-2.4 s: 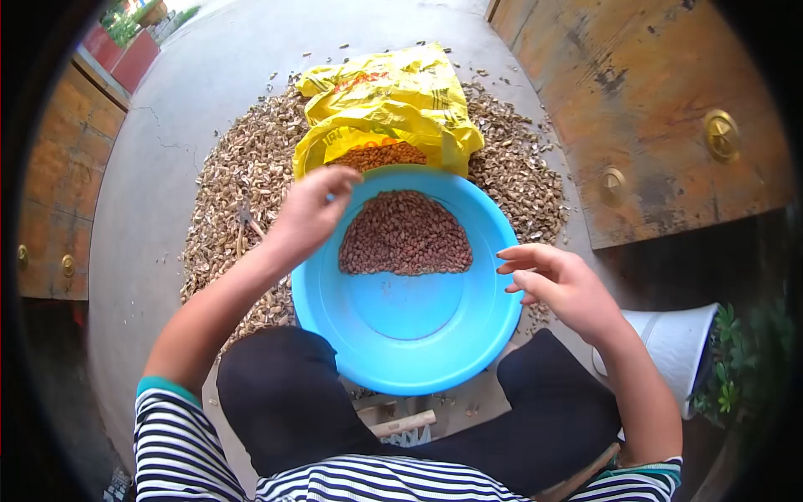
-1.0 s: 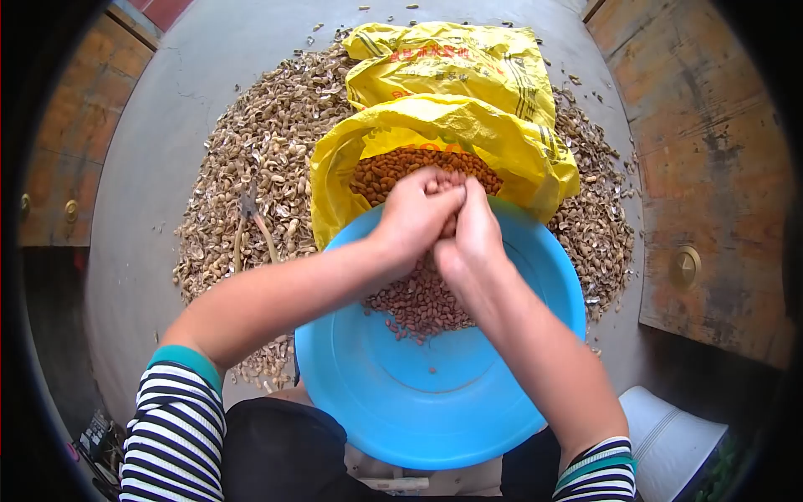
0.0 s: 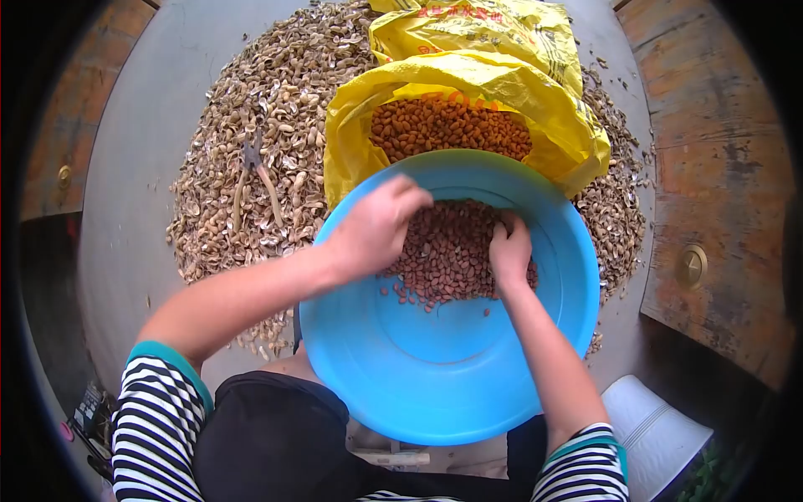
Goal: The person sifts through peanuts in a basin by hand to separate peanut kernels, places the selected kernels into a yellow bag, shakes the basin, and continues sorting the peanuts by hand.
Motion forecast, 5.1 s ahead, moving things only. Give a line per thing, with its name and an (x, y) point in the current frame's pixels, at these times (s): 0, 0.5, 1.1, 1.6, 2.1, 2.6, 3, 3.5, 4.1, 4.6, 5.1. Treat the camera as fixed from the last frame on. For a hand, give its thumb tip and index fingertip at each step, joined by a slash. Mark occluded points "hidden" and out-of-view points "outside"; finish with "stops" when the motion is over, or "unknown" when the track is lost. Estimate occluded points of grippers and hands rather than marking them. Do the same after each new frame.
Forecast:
handful of peanut kernels: hidden (439, 240) (447, 115) hidden hidden hidden hidden hidden hidden hidden hidden
handful of peanut kernels: hidden hidden hidden hidden (461, 249) (468, 239) (474, 136) hidden hidden hidden hidden
handful of peanut kernels: hidden hidden hidden hidden hidden hidden hidden hidden (462, 246) (475, 225) (473, 234)
left hand: (401, 213)/(425, 202) (447, 235)/(444, 231) (434, 105)/(445, 90) (391, 267)/(393, 226) (441, 255)/(465, 232) (395, 262)/(416, 249) (387, 276)/(406, 263) (396, 268)/(394, 227) (441, 260)/(462, 244) (400, 263)/(413, 253) (396, 262)/(406, 254)
right hand: (497, 226)/(501, 212) (457, 229)/(445, 220) (468, 112)/(464, 103) (497, 253)/(505, 237) (480, 239)/(468, 231) (493, 225)/(484, 215) (511, 112)/(480, 98) (491, 268)/(499, 251) (481, 229)/(470, 222) (504, 211)/(493, 196) (495, 223)/(492, 208)

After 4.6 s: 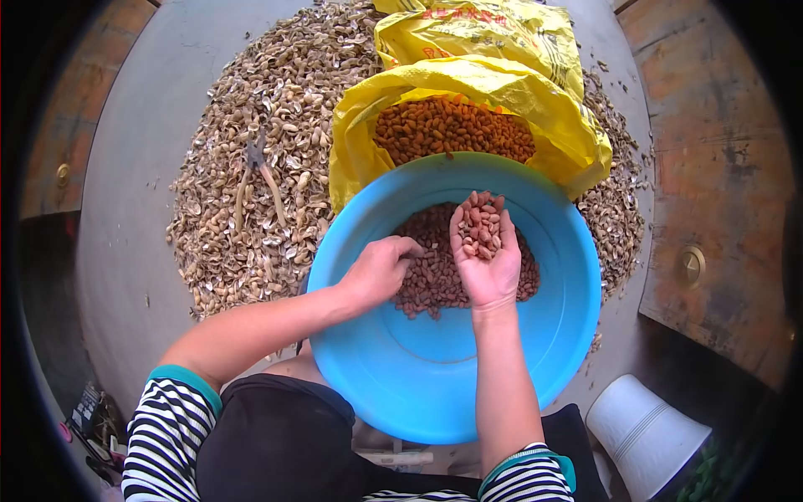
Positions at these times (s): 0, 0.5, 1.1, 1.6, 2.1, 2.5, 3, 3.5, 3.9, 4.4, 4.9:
handful of peanut kernels: (481, 226) (478, 235) (496, 139) hidden hidden hidden hidden hidden hidden hidden hidden
handful of peanut kernels: hidden hidden hidden hidden hidden (440, 289) (447, 270) (447, 255) (461, 204) hidden hidden
left hand: (406, 263)/(418, 254) (402, 262)/(412, 255) (395, 266)/(404, 260) (387, 270)/(398, 262) (404, 290)/(404, 247) (416, 288)/(430, 259) (410, 280)/(432, 259) (398, 280)/(415, 265) (391, 270)/(398, 261) (385, 269)/(392, 265) (385, 273)/(391, 267)
right hand: (509, 213)/(499, 198) (500, 225)/(497, 209) (522, 133)/(498, 118) (457, 253)/(458, 239) (459, 279)/(466, 268) (456, 279)/(450, 270) (468, 257)/(456, 240) (467, 240)/(460, 225) (485, 182)/(474, 165) (498, 201)/(494, 185) (481, 245)/(487, 231)

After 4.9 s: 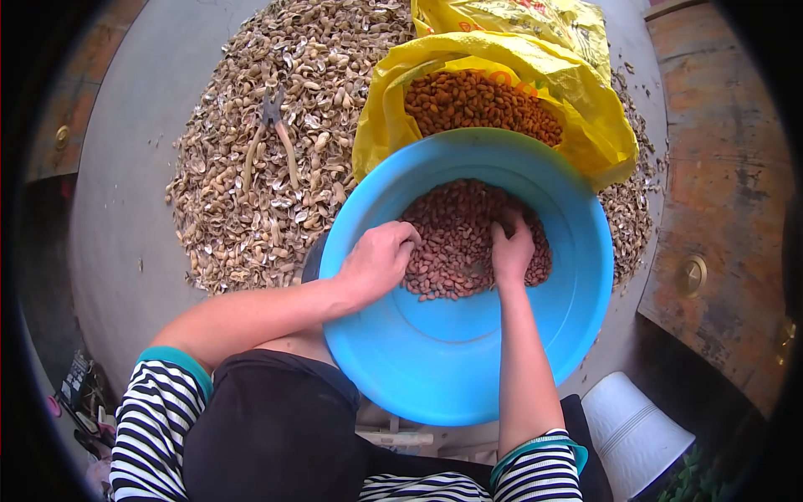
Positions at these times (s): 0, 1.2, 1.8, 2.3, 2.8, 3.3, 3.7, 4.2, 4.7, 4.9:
handful of peanut kernels: hidden hidden (479, 245) (471, 246) (493, 209) hidden hidden hidden hidden hidden
right hand: (501, 225)/(508, 212) (447, 199)/(467, 188) (504, 229)/(493, 213) (499, 229)/(485, 206) (521, 189)/(512, 166) (504, 196)/(500, 179) (492, 219)/(496, 203) (409, 236)/(419, 213) (489, 216)/(474, 205) (502, 222)/(479, 201)

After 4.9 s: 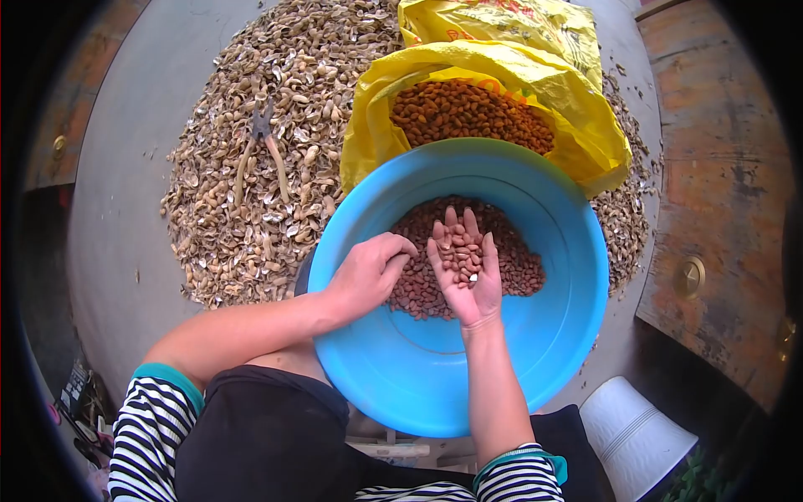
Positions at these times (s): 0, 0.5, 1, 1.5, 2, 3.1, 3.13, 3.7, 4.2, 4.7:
handful of peanut kernels: (459, 254) (446, 259) (450, 250) (425, 243) (430, 254) hidden hidden hidden hidden hidden
left hand: (404, 258)/(410, 251) (413, 259)/(421, 245) (406, 264)/(412, 258) (422, 290)/(441, 279) (404, 258)/(406, 259) (257, 203)/(259, 203) (257, 204)/(259, 203) (256, 207)/(258, 208) (264, 210)/(266, 209) (261, 216)/(263, 215)
right hand: (491, 233)/(468, 212) (482, 237)/(453, 209) (481, 228)/(456, 200) (454, 226)/(421, 205) (452, 231)/(429, 209) (458, 260)/(457, 250) (458, 262)/(456, 252) (455, 272)/(460, 267) (464, 284)/(465, 286) (443, 276)/(448, 273)

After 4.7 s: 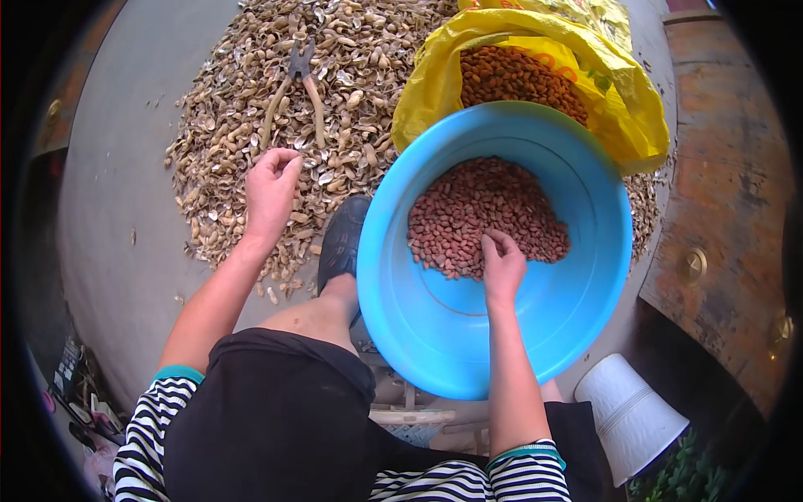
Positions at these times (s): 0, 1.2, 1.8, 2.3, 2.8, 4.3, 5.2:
right hand: (485, 235)/(488, 233) (454, 248)/(454, 238) (416, 255)/(413, 227) (469, 239)/(472, 233) (448, 230)/(452, 224) (370, 282)/(364, 259) (452, 233)/(465, 209)

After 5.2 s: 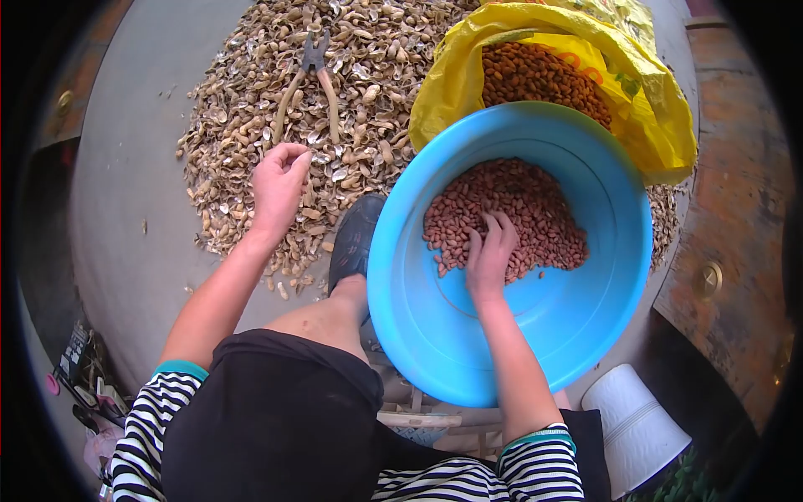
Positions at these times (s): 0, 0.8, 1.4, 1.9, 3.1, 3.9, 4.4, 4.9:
right hand: (469, 236)/(483, 212) (448, 202)/(457, 186) (536, 217)/(527, 201) (548, 222)/(537, 194) (549, 229)/(549, 214) (489, 248)/(495, 231) (473, 260)/(505, 235) (477, 248)/(486, 237)

